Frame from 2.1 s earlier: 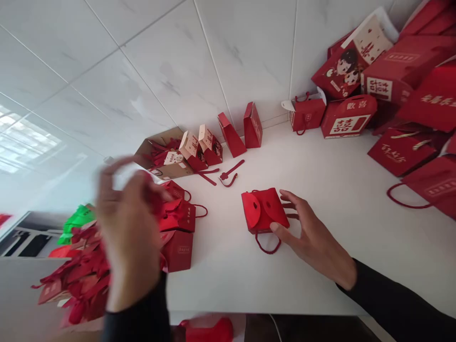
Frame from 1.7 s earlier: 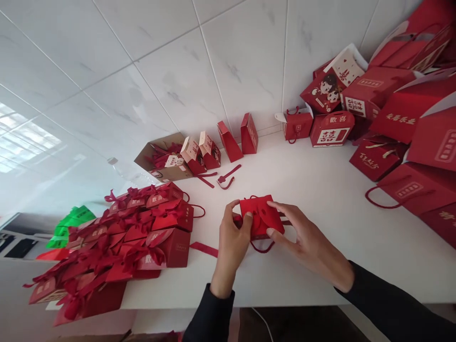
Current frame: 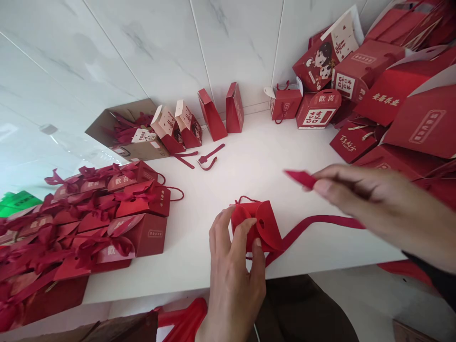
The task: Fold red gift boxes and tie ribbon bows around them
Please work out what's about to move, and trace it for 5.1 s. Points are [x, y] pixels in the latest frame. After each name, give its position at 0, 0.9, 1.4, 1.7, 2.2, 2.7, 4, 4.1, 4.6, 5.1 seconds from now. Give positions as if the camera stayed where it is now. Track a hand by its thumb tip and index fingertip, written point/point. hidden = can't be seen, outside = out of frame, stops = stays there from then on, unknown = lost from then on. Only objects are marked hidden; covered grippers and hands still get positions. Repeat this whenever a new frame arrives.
crimson satin ribbon: [308, 220] [295, 226] [287, 221] [277, 224] [265, 246] [240, 222] [241, 224] [241, 224] [273, 219] [267, 215]
left hand: [249, 243]/[257, 223] [254, 230]/[260, 219] [253, 225]/[261, 226] [243, 228]/[249, 227] [231, 232]/[227, 221] [231, 232]/[227, 221] [185, 240]/[190, 240] [205, 240]/[219, 246] [234, 213]/[241, 216] [233, 212]/[238, 218]
right hand: [313, 185]/[316, 194] [276, 222]/[298, 240] [270, 215]/[271, 220] [254, 219]/[256, 223] [246, 218]/[251, 229] [240, 216]/[245, 224] [282, 222]/[275, 200] [284, 224]/[276, 206] [279, 219]/[284, 228] [268, 217]/[280, 227]

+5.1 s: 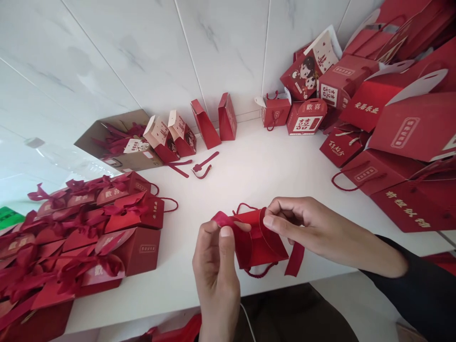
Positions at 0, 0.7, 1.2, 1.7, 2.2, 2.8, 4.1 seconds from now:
bright red gift box with petal flaps: [258, 239] [266, 242] [263, 244] [262, 246] [262, 246] [270, 251] [269, 249]
crimson satin ribbon: [262, 224] [248, 216] [246, 223] [250, 226] [254, 223] [244, 234] [245, 238]
left hand: [227, 223]/[233, 228] [249, 220]/[253, 221] [239, 217]/[245, 241] [219, 212]/[250, 229] [237, 214]/[253, 228] [247, 230]/[260, 217] [246, 236]/[253, 225]
right hand: [263, 226]/[276, 236] [256, 204]/[249, 199] [252, 213]/[236, 199] [270, 183]/[264, 187] [286, 214]/[286, 225] [262, 220]/[245, 220] [265, 223]/[259, 221]

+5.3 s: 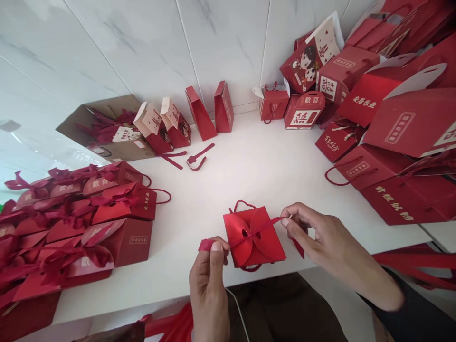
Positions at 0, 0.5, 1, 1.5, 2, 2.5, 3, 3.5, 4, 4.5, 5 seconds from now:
crimson satin ribbon: [252, 235] [246, 224] [244, 211] [253, 233] [256, 233] [254, 220] [257, 233] [259, 234] [252, 229] [249, 226] [247, 232]
left hand: [216, 243]/[227, 252] [217, 215]/[220, 189] [240, 210]/[246, 223] [223, 237]/[239, 246] [239, 225]/[245, 251] [243, 229]/[250, 235] [242, 233]/[245, 226] [251, 229]/[260, 226] [255, 225]/[260, 240] [247, 222]/[252, 234] [241, 219]/[250, 224]
right hand: [279, 219]/[284, 230] [268, 213]/[265, 210] [257, 216]/[233, 194] [277, 224]/[268, 204] [271, 221]/[255, 197] [268, 216]/[260, 199] [289, 227]/[277, 234] [280, 230]/[259, 236] [260, 228]/[241, 220] [257, 218]/[254, 227] [259, 242]/[255, 248]

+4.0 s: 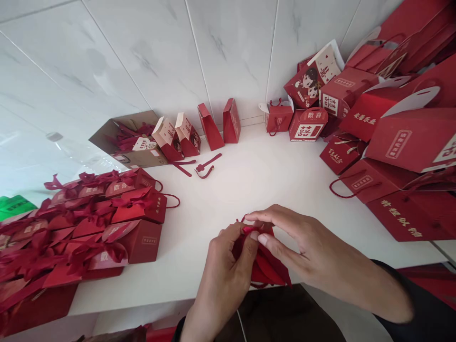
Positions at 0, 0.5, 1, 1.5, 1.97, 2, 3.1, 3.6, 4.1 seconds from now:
crimson satin ribbon: [254, 233] [251, 231] [249, 236] [251, 240] [252, 241] [252, 241] [252, 249] stops
left hand: [257, 229]/[262, 244] [250, 226]/[254, 239] [244, 223]/[252, 229] [248, 244]/[252, 238] [244, 247]/[253, 245] [244, 248]/[252, 245] [236, 260]/[238, 248] [233, 262]/[235, 280] [228, 262]/[225, 278]
right hand: [262, 232]/[244, 224] [259, 224]/[256, 231] [260, 246]/[256, 251] [260, 244]/[248, 232] [256, 236]/[243, 235] [255, 236]/[244, 237] [263, 234]/[261, 241] [269, 230]/[272, 239] [276, 226]/[280, 236]

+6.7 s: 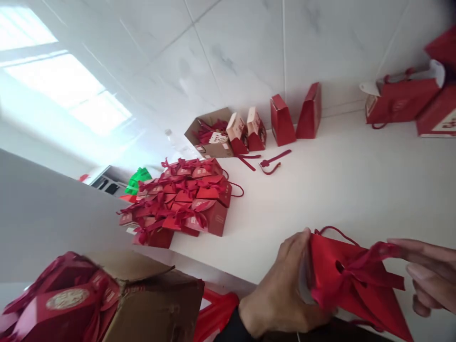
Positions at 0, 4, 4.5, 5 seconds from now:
bright red gift box with petal flaps: [356, 285] [160, 175] stops
crimson satin ribbon: [354, 269] [154, 164] stops
crimson satin ribbon: hidden hidden [185, 107] [340, 128]
left hand: [337, 327]/[305, 227] [203, 134]/[199, 134] [187, 98]/[180, 98] [375, 99]/[357, 108]

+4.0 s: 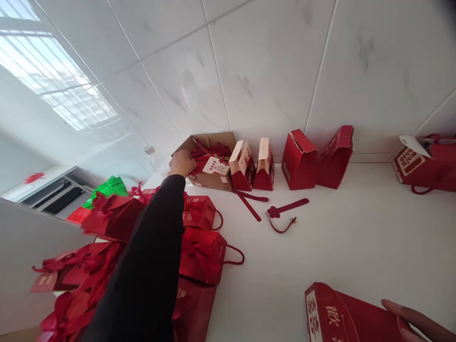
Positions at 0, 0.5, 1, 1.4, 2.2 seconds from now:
left hand: [197, 158]/[192, 156] [182, 114]/[172, 112] unknown

